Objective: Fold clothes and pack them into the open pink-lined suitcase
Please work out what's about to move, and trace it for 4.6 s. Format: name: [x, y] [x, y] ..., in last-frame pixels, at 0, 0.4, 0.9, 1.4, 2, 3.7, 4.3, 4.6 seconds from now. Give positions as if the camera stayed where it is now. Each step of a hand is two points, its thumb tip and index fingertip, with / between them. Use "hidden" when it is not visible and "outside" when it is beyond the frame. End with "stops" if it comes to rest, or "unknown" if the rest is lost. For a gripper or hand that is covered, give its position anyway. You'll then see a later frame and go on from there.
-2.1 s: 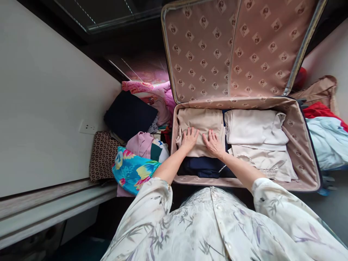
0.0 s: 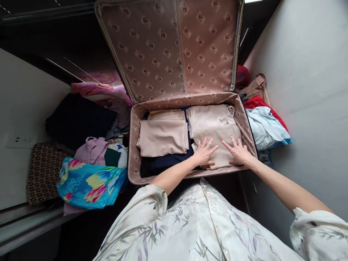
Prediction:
folded pinkish-beige garment: [163, 138] [163, 138] [157, 137] [162, 154] [167, 155] [161, 164] stops
plain navy garment: [80, 121] [80, 121] [80, 121] [80, 121] [80, 121] [76, 119] outside [145, 130]
left hand: [213, 163]/[218, 147] [199, 161]/[202, 148] [147, 145]/[150, 141] [149, 167]/[154, 163] [166, 173]/[169, 150] [52, 119]/[48, 120] outside [134, 141]/[137, 140]
right hand: [230, 161]/[223, 141] [225, 155]/[223, 145] [181, 148]/[177, 144] [189, 159]/[187, 159] [184, 167]/[177, 153] [189, 164]/[182, 154] [144, 151]/[152, 133] [160, 128]/[164, 125]

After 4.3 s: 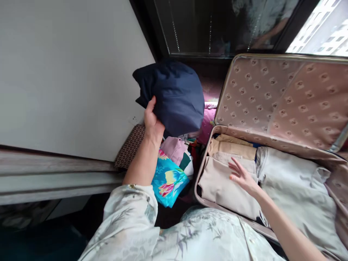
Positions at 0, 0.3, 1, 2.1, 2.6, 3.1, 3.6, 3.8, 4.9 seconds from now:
plain navy garment: [174, 96] [229, 153] [241, 163] [227, 156] [232, 157] [234, 159] stops
left hand: [152, 96]/[160, 93] [227, 162]/[226, 162] [229, 168]/[230, 158] [223, 158]/[221, 147] [225, 154]/[221, 146] [236, 194]/[235, 190] [240, 198]/[238, 194] [240, 197]/[237, 194] [341, 212]/outside
right hand: [229, 175]/[230, 158] [246, 159]/[241, 154] [260, 166]/[268, 157] [227, 168]/[227, 157] [238, 168]/[239, 157] outside outside outside outside

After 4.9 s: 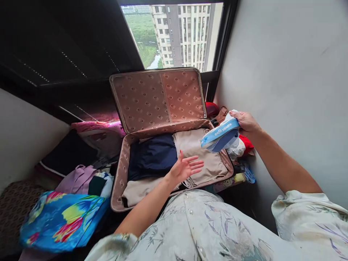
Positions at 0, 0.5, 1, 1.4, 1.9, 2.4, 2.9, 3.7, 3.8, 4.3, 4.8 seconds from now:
pale underwear with blue waistband: [222, 135] [192, 139] [185, 158] [186, 153] [193, 143] stops
patterned white underwear with blue waistband: [238, 148] [238, 148] [238, 148] [238, 148] [229, 142] [229, 141] [214, 132] [185, 157] [183, 158] [183, 158] [175, 151]
red garment: [246, 144] [246, 144] [246, 144] [246, 144] [246, 144] [246, 144] [246, 144] [230, 138] [230, 138] [231, 139] [235, 143]
left hand: [183, 150]/[198, 158] [184, 143]/[179, 131] [185, 176]/[181, 166] [194, 184]/[194, 166] [187, 179]/[188, 171] [184, 176]/[185, 172] [202, 160]/[196, 142] [179, 161]/[181, 161] [177, 162]/[179, 162] [177, 161]/[178, 160] [165, 155]/[166, 150]
right hand: [226, 113]/[230, 119] [203, 128]/[202, 130] [199, 170]/[199, 169] [200, 181]/[194, 167] [235, 140]/[238, 138] [229, 136]/[229, 135] [221, 136]/[223, 137] [235, 141]/[243, 134] [236, 142]/[244, 136] [240, 145]/[243, 142] [238, 127]/[235, 122]

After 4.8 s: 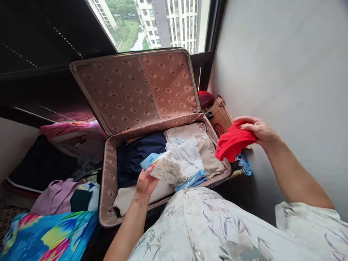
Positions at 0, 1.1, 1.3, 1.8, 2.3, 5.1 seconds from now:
patterned white underwear with blue waistband: [163, 167] [151, 177] [177, 147] [192, 144] [189, 144] [186, 145]
red garment: [234, 142] [180, 145] [173, 143] stops
navy garment with red and white striped band: [41, 164] [41, 164] [41, 164] [41, 164] [41, 164] [11, 167]
left hand: [154, 165]/[156, 156] [136, 185]/[138, 175] [164, 138]/[167, 133] [191, 158]/[191, 147] [188, 161]/[190, 148] outside
right hand: [239, 128]/[235, 120] [178, 148]/[174, 137] [192, 159]/[183, 153] [198, 145]/[200, 135] [188, 139]/[190, 138] [175, 187]/[179, 180]

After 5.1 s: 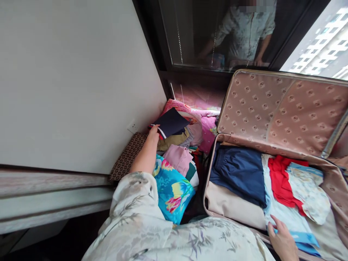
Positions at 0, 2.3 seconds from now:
navy garment with red and white striped band: [171, 123] [305, 193]
left hand: [161, 123]/[161, 123] [289, 219]/[280, 193]
right hand: [270, 223]/[269, 217] [310, 187]/[316, 175]

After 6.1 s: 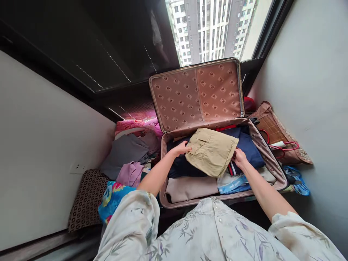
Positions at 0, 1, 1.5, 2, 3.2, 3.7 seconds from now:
khaki cargo shorts: [212, 151] [209, 151] [208, 145] [204, 132] [204, 148] [209, 147]
left hand: [194, 149]/[191, 142] [198, 153]/[196, 151] [202, 137]/[201, 135] [176, 132]/[177, 127] [190, 154]/[187, 146] [177, 149]/[176, 146]
right hand: [230, 146]/[229, 147] [214, 162]/[214, 155] [214, 150]/[215, 146] [234, 136]/[232, 135] [207, 150]/[208, 141] [213, 152]/[214, 145]

